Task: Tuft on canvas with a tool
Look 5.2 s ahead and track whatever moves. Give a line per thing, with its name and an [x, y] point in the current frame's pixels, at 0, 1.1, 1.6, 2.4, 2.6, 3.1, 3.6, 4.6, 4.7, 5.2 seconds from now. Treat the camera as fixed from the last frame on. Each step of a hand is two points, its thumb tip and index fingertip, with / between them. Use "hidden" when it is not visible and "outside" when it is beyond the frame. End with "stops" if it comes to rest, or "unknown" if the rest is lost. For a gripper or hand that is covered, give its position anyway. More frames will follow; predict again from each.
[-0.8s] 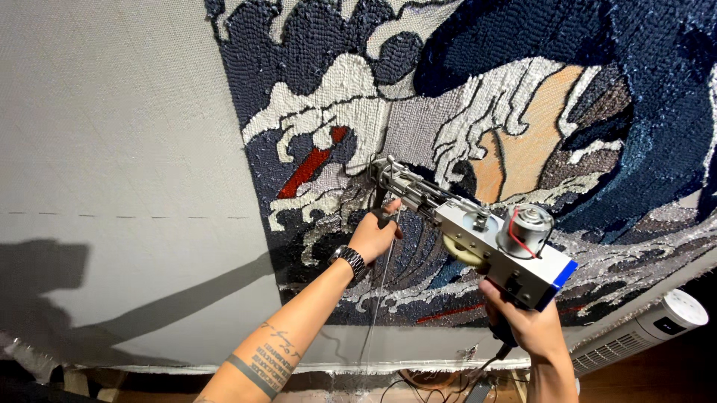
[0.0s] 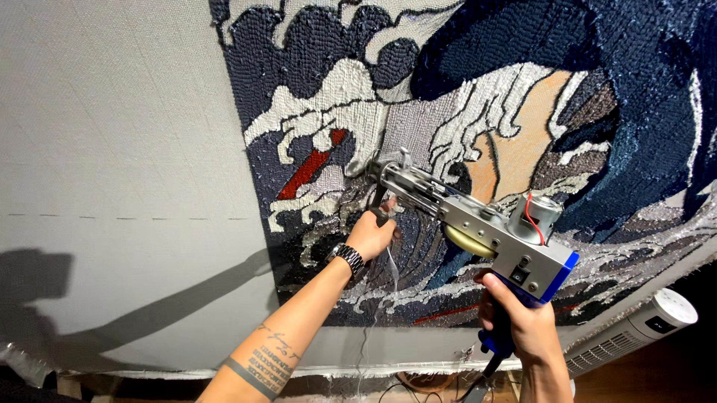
silver and blue tufting gun: [488, 235] [496, 222] [498, 220] [512, 196] [517, 191] [527, 206] [556, 221] [526, 252] [523, 251] [514, 246]
left hand: [391, 224]/[397, 203] [394, 206]/[405, 221] [394, 202]/[408, 203] [400, 181]/[414, 185] [399, 175]/[413, 163] [419, 188]/[432, 188] [443, 214]/[441, 217] [436, 238]/[426, 213] [434, 238]/[422, 212] [432, 237]/[419, 212]
right hand: [486, 280]/[477, 286] [496, 266]/[496, 270] [496, 262]/[484, 267] [511, 245]/[499, 249] [512, 239]/[502, 242] [534, 256]/[513, 253] [570, 281]/[534, 256] [538, 304]/[534, 293] [535, 304]/[532, 291] [525, 296]/[507, 282]

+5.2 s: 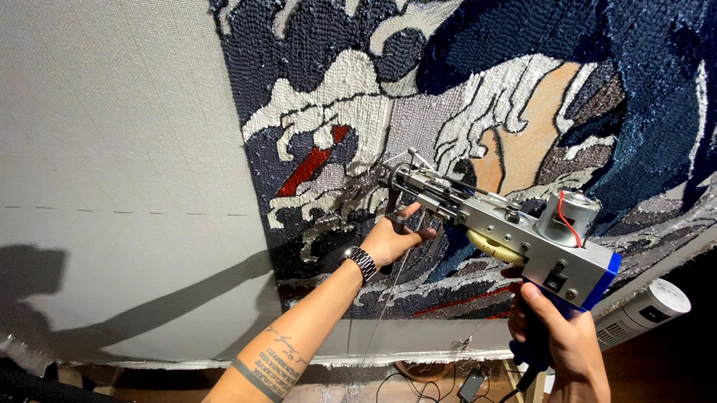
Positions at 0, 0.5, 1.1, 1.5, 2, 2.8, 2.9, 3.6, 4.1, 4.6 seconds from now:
silver and blue tufting gun: [516, 238] [490, 228] [486, 227] [491, 227] [499, 217] [513, 202] [517, 201] [536, 219] [574, 234] [581, 246]
left hand: [434, 230]/[419, 204] [418, 215]/[406, 194] [413, 212]/[400, 192] [413, 216]/[398, 191] [417, 211]/[399, 183] [425, 193]/[408, 167] [427, 192]/[410, 168] [427, 193]/[439, 189] [451, 213]/[449, 205] [381, 134]/[378, 132]
right hand: [528, 288]/[509, 274] [494, 273]/[500, 277] [482, 270]/[493, 290] [490, 273]/[486, 277] [496, 266]/[487, 273] [508, 251]/[495, 258] [512, 252]/[505, 257] [538, 266]/[514, 249] [586, 301]/[554, 269] [595, 313]/[562, 277]

